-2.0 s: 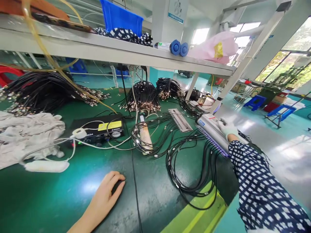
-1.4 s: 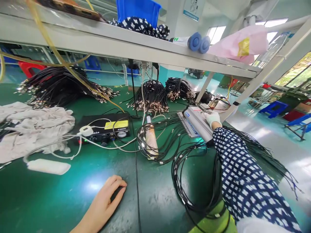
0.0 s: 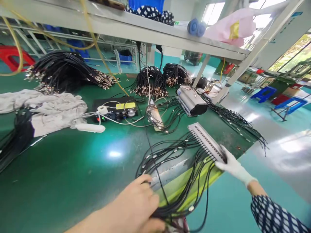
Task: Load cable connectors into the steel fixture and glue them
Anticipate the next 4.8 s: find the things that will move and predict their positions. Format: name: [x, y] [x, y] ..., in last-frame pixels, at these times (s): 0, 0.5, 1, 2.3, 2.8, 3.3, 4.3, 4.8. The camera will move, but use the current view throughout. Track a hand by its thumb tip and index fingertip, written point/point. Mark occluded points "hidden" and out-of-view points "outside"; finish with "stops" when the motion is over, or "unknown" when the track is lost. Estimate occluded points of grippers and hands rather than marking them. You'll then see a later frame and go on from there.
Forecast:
slotted steel fixture with hinged lid: [207, 143] [191, 172] [138, 171] [136, 166] [135, 172] stops
bundle of black cables with connectors: [170, 184] [102, 220] [24, 228] [41, 216] outside outside outside outside
right hand: [210, 159]/[215, 144] [192, 175]/[188, 166] [132, 180]/[144, 173] [118, 95]/[121, 93] [133, 152]/[133, 136] [135, 161]/[135, 145] [137, 158]/[133, 147] [137, 158]/[134, 147]

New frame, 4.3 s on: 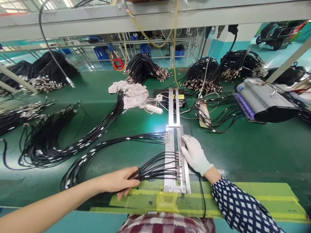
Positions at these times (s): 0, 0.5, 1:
bundle of black cables with connectors: [107, 162] [108, 154] [108, 149]
left hand: [136, 182]/[130, 181] [136, 163]/[127, 173] [133, 154]/[127, 152]

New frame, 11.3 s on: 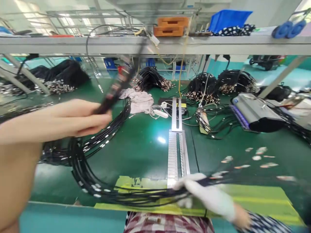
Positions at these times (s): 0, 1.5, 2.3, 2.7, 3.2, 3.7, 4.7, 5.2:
bundle of black cables with connectors: [92, 178] [129, 157] [133, 154] [134, 153] [130, 160] [128, 161] [134, 156] [135, 156]
left hand: [118, 126]/[100, 132] [162, 149]/[160, 149] [163, 138]/[166, 141] [164, 139]/[166, 141] [168, 141]/[173, 141] [153, 143]/[153, 145] [166, 141]/[167, 143] [165, 141]/[168, 143]
right hand: [183, 181]/[172, 186] [184, 137]/[181, 133] [185, 138]/[183, 135] [185, 138]/[182, 136] [185, 139]/[183, 137] [186, 142]/[183, 140] stops

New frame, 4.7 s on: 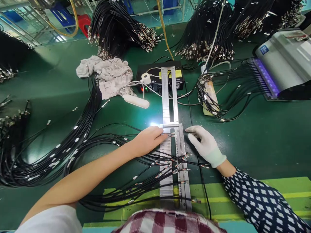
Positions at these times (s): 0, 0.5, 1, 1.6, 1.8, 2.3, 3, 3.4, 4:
bundle of black cables with connectors: [112, 173] [114, 173] [110, 178] [107, 181] [101, 189] [106, 183] [107, 177] [106, 174] [107, 172]
left hand: [157, 138]/[161, 137] [156, 137]/[162, 136] [155, 147]/[161, 143] [152, 156]/[150, 159] [134, 150]/[138, 148] [127, 159]/[133, 156] [162, 155]/[163, 156] [149, 141]/[155, 139] [146, 139]/[156, 139]

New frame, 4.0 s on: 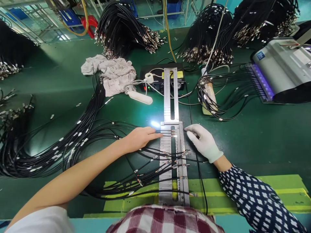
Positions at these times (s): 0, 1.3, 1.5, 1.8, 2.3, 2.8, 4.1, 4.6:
left hand: [147, 135]/[157, 136] [150, 149]/[154, 150] [155, 143]/[160, 141] [158, 141]/[163, 139] [153, 142]/[162, 139] [128, 161]/[129, 163] [151, 144]/[159, 143] [151, 157]/[149, 153]

